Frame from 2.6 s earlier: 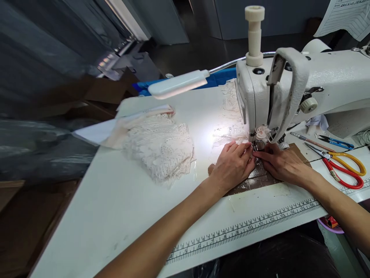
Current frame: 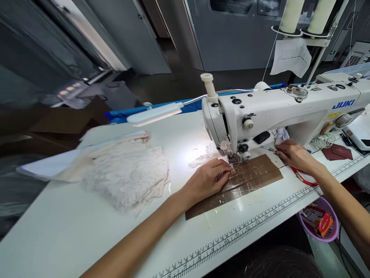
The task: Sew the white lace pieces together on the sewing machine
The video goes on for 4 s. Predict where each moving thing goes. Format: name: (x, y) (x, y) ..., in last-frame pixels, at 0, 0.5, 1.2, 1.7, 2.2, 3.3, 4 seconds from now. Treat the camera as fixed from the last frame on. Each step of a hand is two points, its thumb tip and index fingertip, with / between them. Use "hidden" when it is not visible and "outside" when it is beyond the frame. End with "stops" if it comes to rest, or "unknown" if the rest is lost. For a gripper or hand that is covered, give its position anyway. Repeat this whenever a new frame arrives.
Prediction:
blue thread snips: (297, 150) (297, 150) (302, 149) (253, 168) (236, 162) hidden (264, 151)
white lace piece: (213, 161) (210, 164) (210, 165) (210, 164) (208, 161) (212, 169) (211, 164)
left hand: (228, 172)/(233, 173) (228, 172)/(229, 171) (223, 171)/(228, 172) (227, 167)/(225, 162) (224, 165)/(222, 155) (223, 176)/(225, 172) (227, 171)/(229, 172)
right hand: (277, 151)/(275, 152) (265, 161)/(258, 161) (304, 153)/(302, 152) (251, 168)/(249, 171) (230, 163)/(238, 165) (251, 157)/(254, 154) (242, 176)/(230, 176)

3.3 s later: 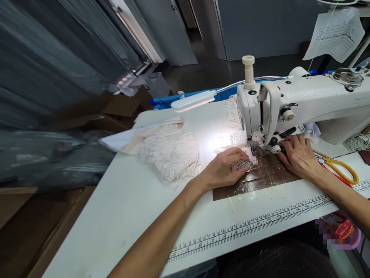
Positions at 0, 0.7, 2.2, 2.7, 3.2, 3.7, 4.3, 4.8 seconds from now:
left hand: (248, 165)/(250, 161) (252, 161)/(253, 162) (249, 156)/(252, 156) (253, 161)/(255, 162) (253, 162)/(255, 163) (253, 162)/(255, 164) (251, 167)/(254, 165) (250, 168)/(253, 162)
right hand: (276, 150)/(278, 148) (266, 168)/(254, 166) (263, 166)/(253, 163) (264, 167)/(255, 167) (270, 157)/(257, 156) (265, 165)/(254, 164) (264, 167)/(254, 162) (263, 166)/(253, 160)

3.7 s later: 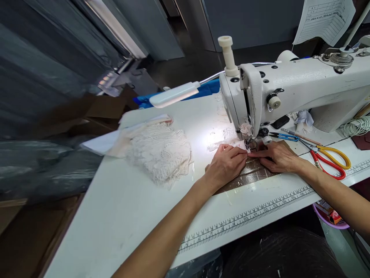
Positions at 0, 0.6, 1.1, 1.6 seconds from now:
right hand: (259, 158)/(248, 157) (258, 160)/(248, 155) (257, 158)/(247, 153) (258, 147)/(256, 152)

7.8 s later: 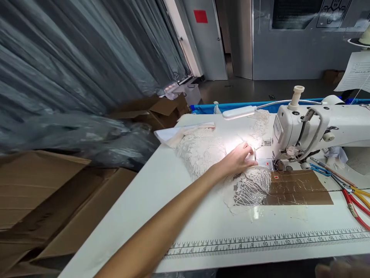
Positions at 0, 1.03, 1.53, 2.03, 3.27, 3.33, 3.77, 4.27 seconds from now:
blue thread snips: (320, 170) (320, 170) (320, 170) (320, 170) (275, 173) (276, 173) (281, 180) (271, 187)
white lace piece: (251, 188) (251, 188) (251, 188) (251, 188) (247, 179) (248, 181) (249, 209) (246, 214)
white lace piece: (246, 147) (247, 154) (247, 151) (251, 148) (245, 153) stops
left hand: (256, 163)/(252, 159) (250, 160)/(255, 151) (252, 149)/(256, 154) (255, 165)/(256, 149) (264, 185)/(263, 188) (266, 188)/(265, 186) (276, 236)/(271, 203) (278, 248)/(273, 209)

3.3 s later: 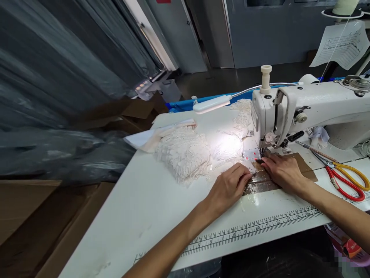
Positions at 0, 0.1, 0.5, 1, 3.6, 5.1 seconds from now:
blue thread snips: (261, 161) (263, 161) (267, 167) (259, 175) (311, 168) (311, 168)
white lace piece: (234, 171) (236, 174) (240, 200) (236, 204) (248, 206) (248, 206)
white lace piece: (228, 147) (228, 147) (228, 147) (228, 147) (244, 162) (247, 162)
left hand: (251, 175)/(251, 178) (253, 178)/(252, 175) (265, 220)/(259, 190) (268, 230)/(261, 196) (240, 140)/(239, 139) (257, 160)/(260, 160)
right hand: (266, 162)/(264, 162) (266, 162)/(265, 161) (259, 166)/(265, 175) (252, 173)/(260, 180) (361, 135)/(352, 126) (267, 168)/(262, 160)

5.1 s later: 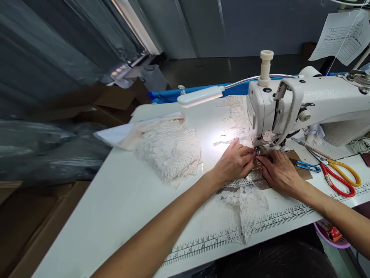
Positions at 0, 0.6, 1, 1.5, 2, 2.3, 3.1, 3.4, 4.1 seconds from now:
white lace piece: (242, 207) (242, 207) (242, 207) (245, 177) (254, 176) (247, 174) stops
white lace piece: (242, 161) (243, 160) (238, 156) (239, 140) stops
left hand: (253, 158)/(255, 158) (252, 154)/(253, 148) (244, 156)/(233, 160) (247, 152)/(244, 154) (260, 174)/(261, 169) (267, 177)/(265, 173) (256, 166)/(251, 158) (255, 167)/(252, 158) (255, 170)/(252, 158)
right hand: (263, 166)/(257, 158) (267, 167)/(258, 160) (264, 196)/(253, 191) (260, 188)/(249, 180) (282, 171)/(269, 167) (276, 169)/(262, 165) (260, 167)/(259, 167) (259, 168)/(259, 167) (258, 169)/(260, 170)

